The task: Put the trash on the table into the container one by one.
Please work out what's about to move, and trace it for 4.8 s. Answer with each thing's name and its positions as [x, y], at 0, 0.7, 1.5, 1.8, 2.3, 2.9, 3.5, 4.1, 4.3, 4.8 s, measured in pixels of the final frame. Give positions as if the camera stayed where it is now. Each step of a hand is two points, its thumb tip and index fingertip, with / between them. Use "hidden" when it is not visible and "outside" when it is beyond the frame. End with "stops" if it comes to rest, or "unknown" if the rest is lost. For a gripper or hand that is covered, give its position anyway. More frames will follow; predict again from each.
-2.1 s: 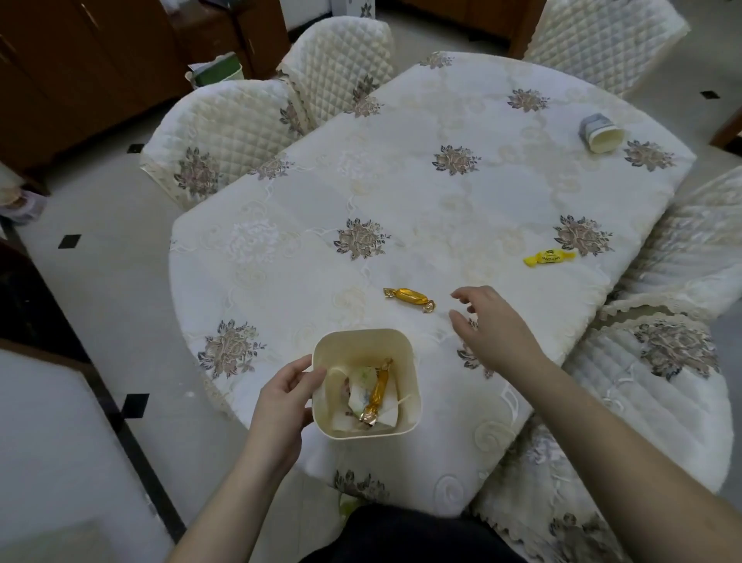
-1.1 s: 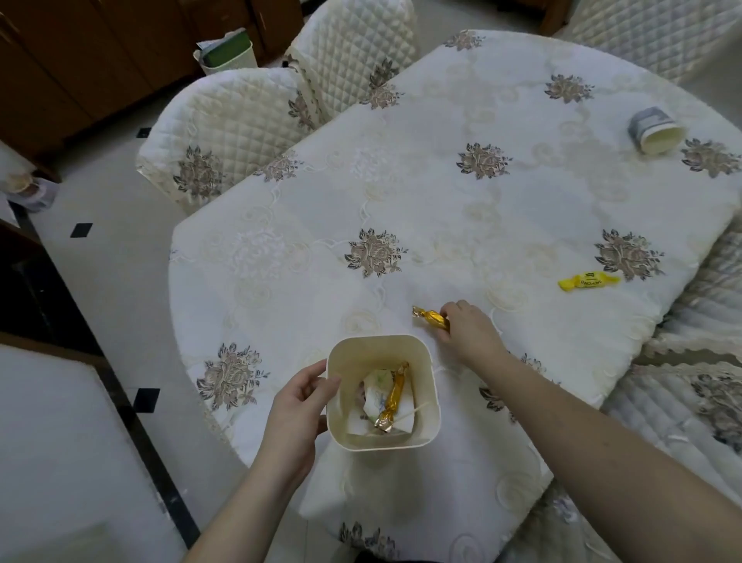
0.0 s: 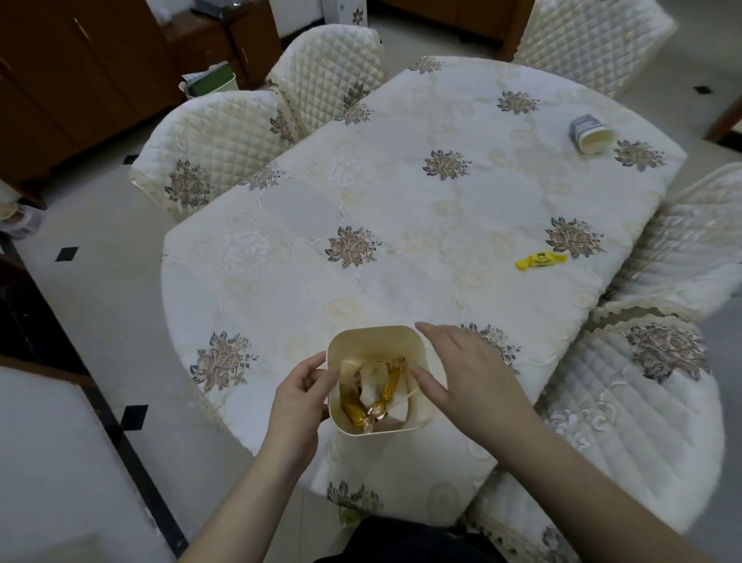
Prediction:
cream plastic container: [379, 380] [364, 382] [616, 552] outside outside outside outside [720, 221] [675, 209] [585, 239]
gold-wrapped candy: [352, 407] [331, 401] outside outside outside outside outside [710, 245] [667, 233] [579, 263]
left hand: [336, 367]/[334, 352] [321, 354]/[329, 341] [561, 467]/[589, 478] [731, 562]/outside outside outside outside [675, 200]/[691, 196] [631, 197]/[646, 192] [545, 242]/[555, 228]
right hand: [414, 366]/[419, 328] [449, 411]/[467, 365] outside outside outside outside outside outside outside [652, 212]/[640, 182]

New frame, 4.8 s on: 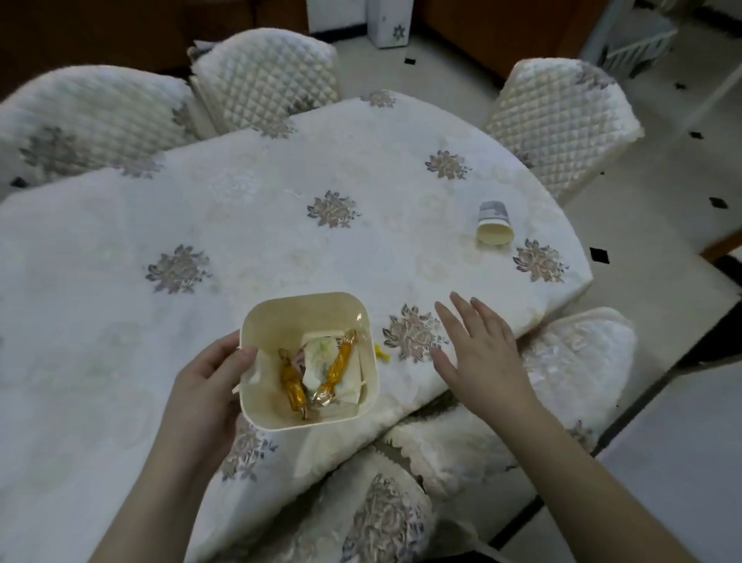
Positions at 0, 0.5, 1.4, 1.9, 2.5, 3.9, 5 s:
cream plastic container: [308, 361] [316, 365] [313, 398] [320, 402] [319, 414] [527, 336] [689, 262]
gold-wrapped candy: [293, 387] [317, 395] [308, 434] [304, 447] [303, 456] [523, 365] [677, 284]
yellow candy wrapper: [379, 353] [379, 353] [354, 347] [390, 322] [323, 432] [552, 363] [702, 298]
left hand: [250, 351]/[265, 338] [263, 376]/[271, 365] [257, 424]/[258, 404] [266, 424]/[260, 406] [260, 429]/[262, 412] [482, 318]/[501, 318] [656, 232]/[676, 232]
right hand: [433, 348]/[442, 305] [406, 333]/[395, 297] [374, 347]/[361, 341] [394, 336]/[382, 320] [343, 407]/[321, 384] [707, 367]/[710, 337] outside

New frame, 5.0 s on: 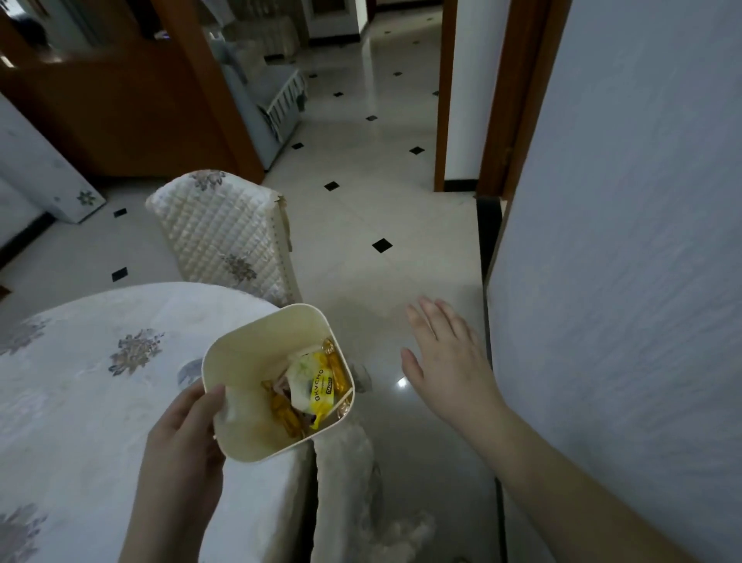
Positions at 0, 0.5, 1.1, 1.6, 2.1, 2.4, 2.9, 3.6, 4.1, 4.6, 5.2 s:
cream plastic container: [278, 383] [316, 321] [323, 269] [313, 217] [262, 257] [220, 273] [179, 312] [176, 361] [232, 383] [245, 380] [235, 374]
gold-wrapped candy: [284, 412] [308, 338] [317, 284] [315, 228] [269, 267] [233, 284] [197, 318] [200, 353] [255, 373] [268, 371] [260, 370]
yellow candy wrapper: [321, 392] [341, 328] [344, 274] [334, 218] [282, 251] [243, 264] [202, 297] [187, 342] [236, 364] [246, 363] [240, 360]
patterned paper cup: [191, 374] [191, 374] [191, 374] [191, 374] [191, 374] [191, 374] [191, 374] [191, 374] [191, 374] [203, 390] [171, 364]
left hand: [221, 393]/[237, 378] [271, 320]/[282, 307] [286, 271]/[292, 259] [280, 223]/[287, 210] [232, 271]/[234, 261] [190, 293]/[191, 282] [155, 339]/[152, 330] [176, 384]/[168, 381] [244, 398]/[242, 412] [259, 397]/[251, 410] [248, 393]/[236, 409]
right hand: [406, 348]/[410, 304] [413, 300]/[411, 266] [417, 242]/[416, 213] [384, 191]/[374, 172] [318, 212]/[300, 195] [273, 226]/[249, 210] [221, 260]/[189, 251] [177, 309]/[136, 319] [211, 360]/[158, 387] [225, 377]/[171, 404] [193, 348]/[137, 371]

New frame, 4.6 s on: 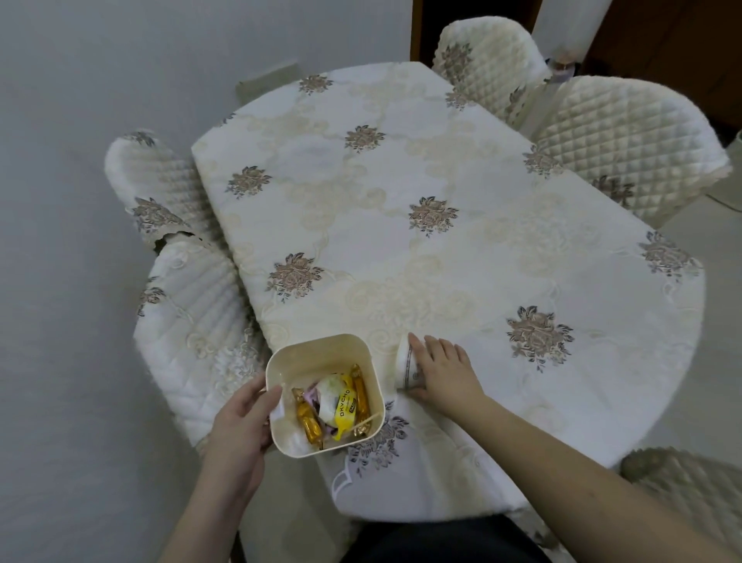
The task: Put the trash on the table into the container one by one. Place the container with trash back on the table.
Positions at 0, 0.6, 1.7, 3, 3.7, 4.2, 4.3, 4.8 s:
cream plastic container: [325, 395] [332, 389] [366, 395] [399, 368] [438, 355] [434, 360] [430, 355] [428, 372]
gold-wrapped candy: [308, 420] [308, 414] [333, 425] [370, 401] [409, 390] [408, 382] [410, 379] [401, 392]
yellow candy wrapper: [344, 410] [346, 406] [370, 433] [410, 414] [452, 403] [443, 412] [441, 414] [431, 425]
patterned paper cup: [413, 363] [434, 349] [367, 379] [407, 354] [444, 343] [452, 354] [450, 350] [450, 367]
left hand: [280, 391]/[285, 376] [285, 383]/[290, 365] [315, 381]/[313, 362] [347, 354]/[354, 331] [421, 422]/[380, 324] [386, 410]/[370, 366] [370, 400]/[369, 360] [388, 428]/[348, 366]
right hand: [402, 388]/[414, 332] [426, 378]/[441, 318] [378, 385]/[383, 316] [423, 442]/[437, 323] [471, 428]/[473, 312] [482, 397]/[472, 334] [479, 402]/[475, 326] [457, 438]/[480, 339]

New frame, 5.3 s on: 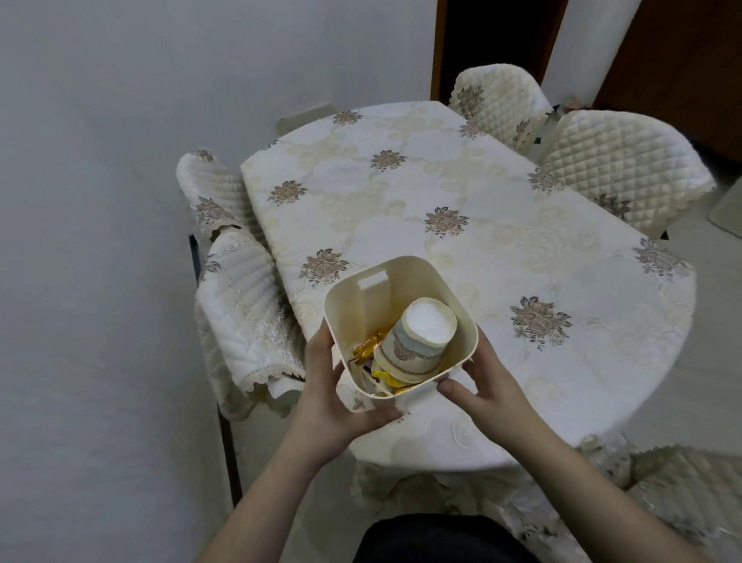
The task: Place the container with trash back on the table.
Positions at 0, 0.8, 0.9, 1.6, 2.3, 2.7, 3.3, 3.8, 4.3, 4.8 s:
cream plastic container: [400, 329] [384, 442] [413, 466] hidden hidden hidden outside outside outside outside
gold-wrapped candy: [368, 347] [328, 463] [354, 485] outside hidden outside outside outside outside outside
patterned paper cup: [417, 337] [405, 444] [435, 471] hidden hidden hidden hidden outside outside outside
left hand: [401, 407]/[341, 317] [342, 522]/[312, 381] [366, 546]/[337, 394] outside unknown
right hand: [434, 375]/[448, 311] [407, 527]/[445, 424] outside/[480, 452] unknown

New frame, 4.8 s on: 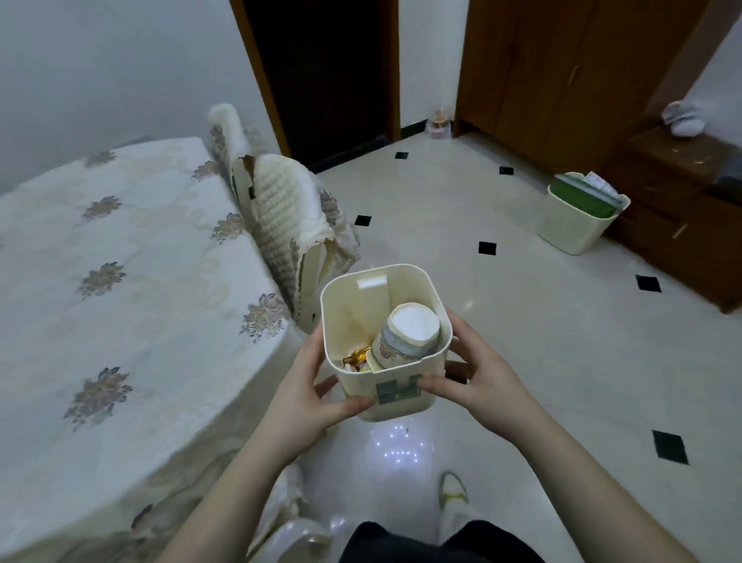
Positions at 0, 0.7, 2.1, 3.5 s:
cream plastic container: [386, 332] [289, 276] [190, 284] [182, 283]
gold-wrapped candy: [357, 358] [278, 306] [184, 293] [176, 294]
yellow candy wrapper: hidden [292, 313] [196, 305] [188, 306]
patterned paper cup: [406, 335] [306, 274] [210, 282] [200, 282]
left hand: [372, 397]/[338, 316] [310, 331]/[244, 296] [209, 326]/[161, 296] [149, 312]/[157, 305]
right hand: [417, 379]/[432, 303] [333, 296]/[312, 242] [225, 289]/[209, 262] [222, 275]/[212, 273]

